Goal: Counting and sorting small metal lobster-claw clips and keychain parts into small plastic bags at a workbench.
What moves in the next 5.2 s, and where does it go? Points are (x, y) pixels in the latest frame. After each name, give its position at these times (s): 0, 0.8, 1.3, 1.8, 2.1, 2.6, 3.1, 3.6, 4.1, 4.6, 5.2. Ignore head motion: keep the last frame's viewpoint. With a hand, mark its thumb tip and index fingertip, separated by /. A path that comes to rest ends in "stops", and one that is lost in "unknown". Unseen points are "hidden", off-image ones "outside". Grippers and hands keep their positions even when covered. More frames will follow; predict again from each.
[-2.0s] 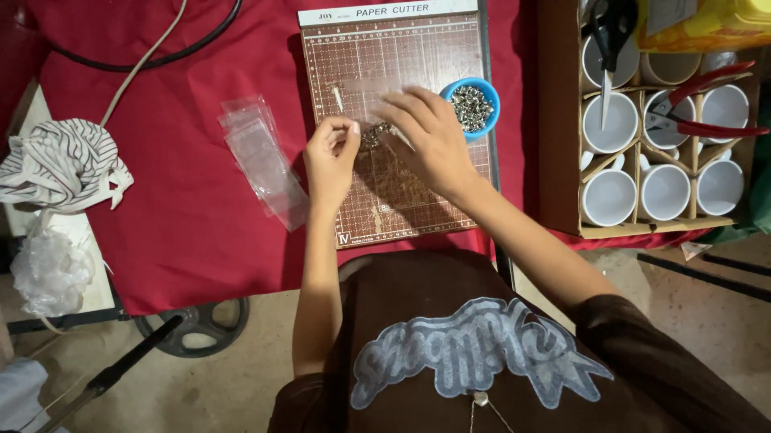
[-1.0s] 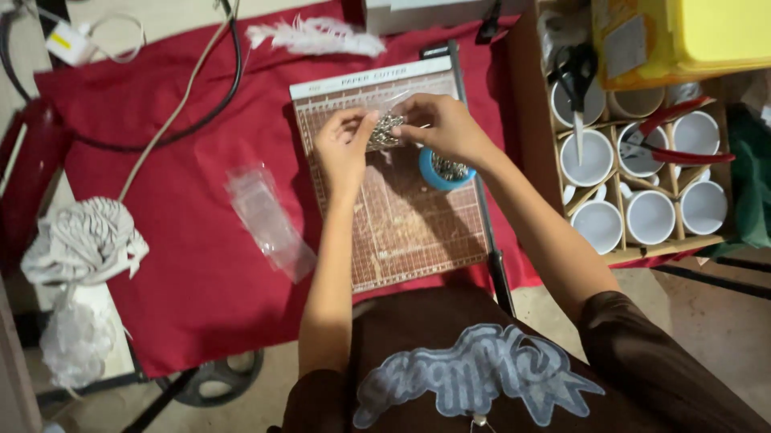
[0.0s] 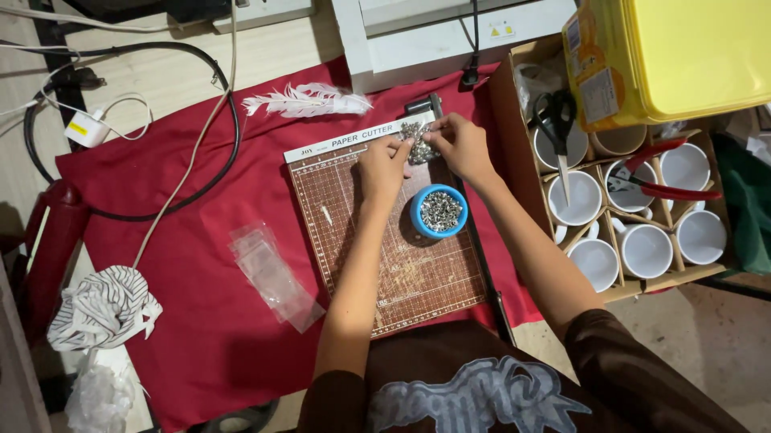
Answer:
small clear bag filled with metal clips: (418, 141) (420, 130) (424, 126) (412, 201) stops
blue cup of metal clips: (440, 212) (440, 212) (440, 212) (440, 212) (440, 212) (440, 212) (440, 212) (440, 212) (440, 212) (398, 240) (405, 237)
stack of empty clear plastic bags: (275, 278) (275, 278) (275, 278) (275, 278) (275, 278) (275, 278) (312, 248) (306, 278) (294, 293) stops
left hand: (411, 140)/(405, 152) (419, 150)/(402, 133) (421, 145)/(397, 138) (295, 307)/(295, 300) (286, 325)/(294, 316) (298, 297)/(285, 289) (320, 260)/(297, 258) (309, 293)/(288, 287) (274, 296)/(247, 302) (342, 285)/(324, 271) (356, 294)/(347, 276)
right hand: (426, 135)/(437, 127) (431, 152)/(434, 127) (434, 150)/(442, 125) (474, 217)/(469, 204) (478, 236)/(474, 214) (474, 243)/(473, 219) (460, 213)/(471, 187) (460, 258)/(473, 231) (443, 277)/(460, 236) (395, 267)/(408, 215) (408, 265)/(405, 243)

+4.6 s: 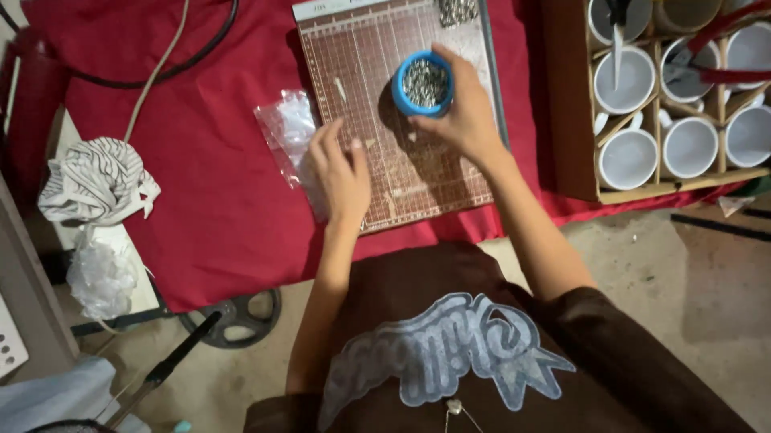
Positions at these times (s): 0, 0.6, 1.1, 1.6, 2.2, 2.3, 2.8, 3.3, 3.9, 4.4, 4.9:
blue cup of metal clips: (424, 84) (433, 81) (466, 102) stops
stack of empty clear plastic bags: (294, 144) (294, 144) (294, 144) (294, 144) (289, 134) (294, 140) (296, 127) (299, 126) (293, 133) stops
small silver metal clip: hidden hidden hidden hidden (391, 173) (377, 171) (363, 161) (367, 166) (361, 165) stops
left hand: (351, 140)/(332, 121) (367, 155)/(358, 131) (364, 151)/(357, 132) (363, 149)/(356, 129) (314, 154)/(303, 131) (302, 159)/(282, 139) (315, 155)/(277, 134) (320, 158)/(309, 138) (275, 174)/(266, 159) (272, 181)/(264, 167) (326, 169)/(323, 159)
right hand: (416, 123)/(440, 47) (433, 119)/(433, 85) (480, 120)/(466, 111) (469, 96)/(468, 82) (401, 174)/(402, 164) (385, 173)/(386, 165) (369, 168)/(368, 155) (371, 172)/(376, 162) (466, 110)/(470, 106) (471, 104)/(474, 95) (372, 171)/(373, 157)

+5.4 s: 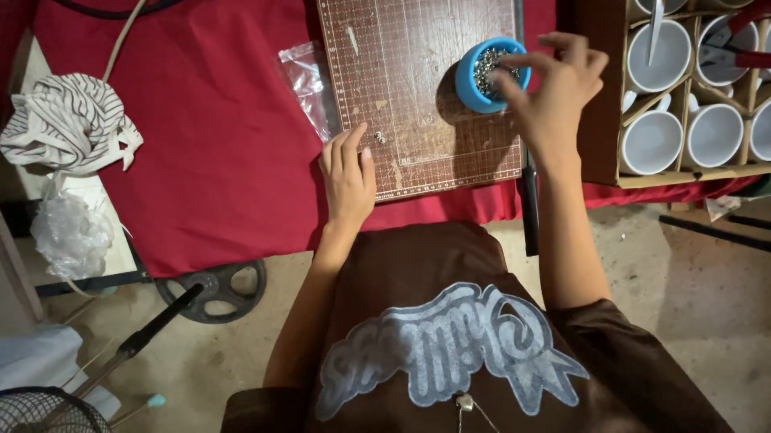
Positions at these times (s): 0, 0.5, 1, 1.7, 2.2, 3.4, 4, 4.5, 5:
left hand: (369, 149)/(365, 126) (363, 151)/(361, 131) (363, 150)/(361, 131) (364, 151)/(363, 131) (365, 151)/(363, 131) (362, 152)/(363, 132) (366, 154)/(364, 134) (360, 138)/(356, 117) (429, 82)/(453, 73)
right hand: (498, 80)/(509, 64) (498, 84)/(507, 74) (491, 92)/(510, 87) (471, 107)/(474, 97) (498, 82)/(508, 72) (494, 85)/(501, 78) (492, 89)/(492, 72) (496, 88)/(487, 73) (504, 76)/(502, 57)

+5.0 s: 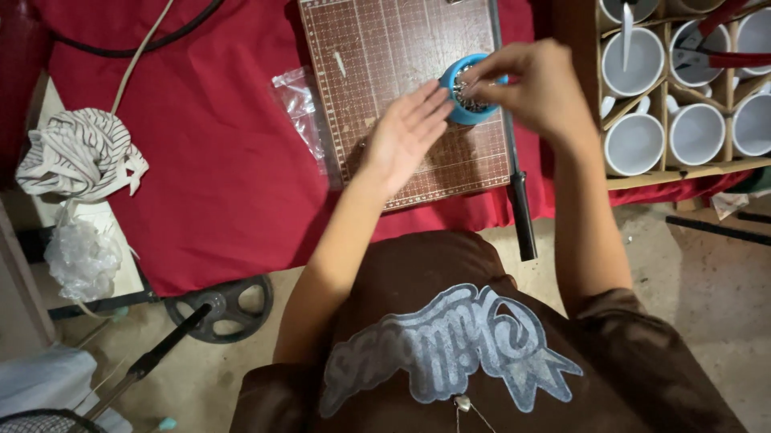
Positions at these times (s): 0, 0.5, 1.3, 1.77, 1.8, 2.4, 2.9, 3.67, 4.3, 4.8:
small bunch of silver metal clips: (464, 90) (412, 131) (341, 186) (329, 193) (327, 192) (340, 185) (323, 184) (339, 180) stops
left hand: (410, 94)/(434, 84) (352, 160)/(374, 157) (310, 153)/(359, 139) (311, 162)/(344, 144) (308, 163)/(341, 143) (303, 154)/(356, 137) (293, 158)/(333, 136) (304, 151)/(353, 133) (299, 150)/(347, 130) (291, 148)/(356, 130)
right hand: (478, 84)/(475, 66) (373, 195)/(352, 180) (358, 190)/(358, 170) (375, 162)/(376, 153) (378, 157)/(378, 148) (350, 192)/(352, 175) (391, 148)/(396, 141) (351, 189)/(356, 175) (387, 152)/(392, 145) (351, 180)/(355, 169)

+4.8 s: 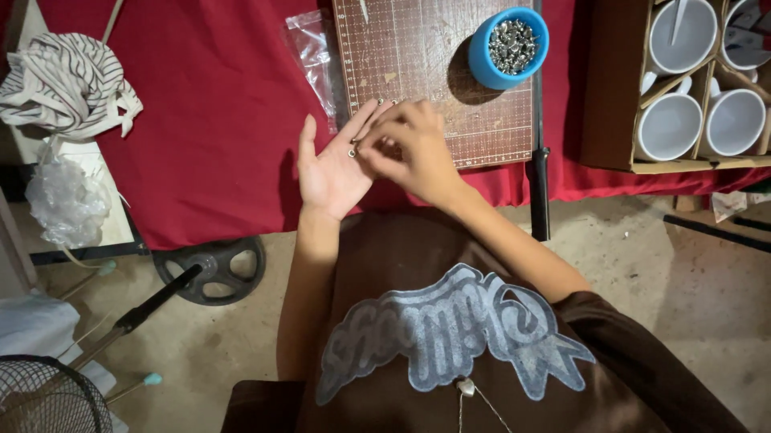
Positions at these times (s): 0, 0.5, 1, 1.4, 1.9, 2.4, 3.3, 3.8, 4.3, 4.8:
small bunch of silver metal clips: (353, 148) (361, 143) (358, 141) (357, 139) (352, 138) (344, 133) (406, 122) stops
left hand: (307, 114)/(378, 101) (303, 110)/(378, 91) (303, 110)/(378, 91) (297, 106)/(373, 90) (294, 111)/(367, 88) (290, 111)/(361, 87) (291, 105)/(326, 76) (338, 92)/(347, 57) (298, 105)/(314, 72) (327, 81)/(356, 55)
right hand: (369, 155)/(375, 143) (376, 149)/(376, 133) (393, 125)/(400, 116) (370, 148)/(371, 134) (390, 128)/(394, 115) (395, 130)/(402, 118) (413, 124)/(416, 112) (370, 134)/(388, 77) (490, 83)/(492, 63) (501, 78)/(491, 54)

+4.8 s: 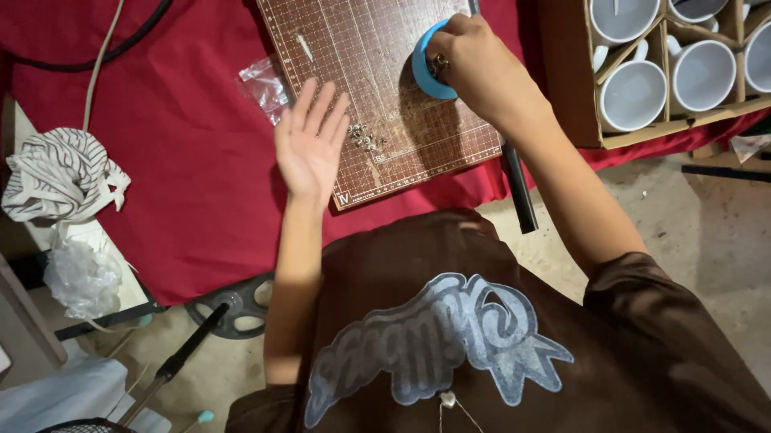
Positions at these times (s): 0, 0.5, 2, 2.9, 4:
small bunch of silver metal clips: hidden (441, 73) (338, 185) (349, 157) (341, 160)
left hand: (283, 110)/(309, 79) (367, 79)/(404, 68) (321, 154)/(356, 128) (330, 121)/(376, 102) (329, 125)/(360, 107)
right hand: (450, 72)/(433, 51) (448, 78)/(435, 62) (353, 187)/(353, 171) (369, 158)/(361, 137) (392, 120)/(391, 109)

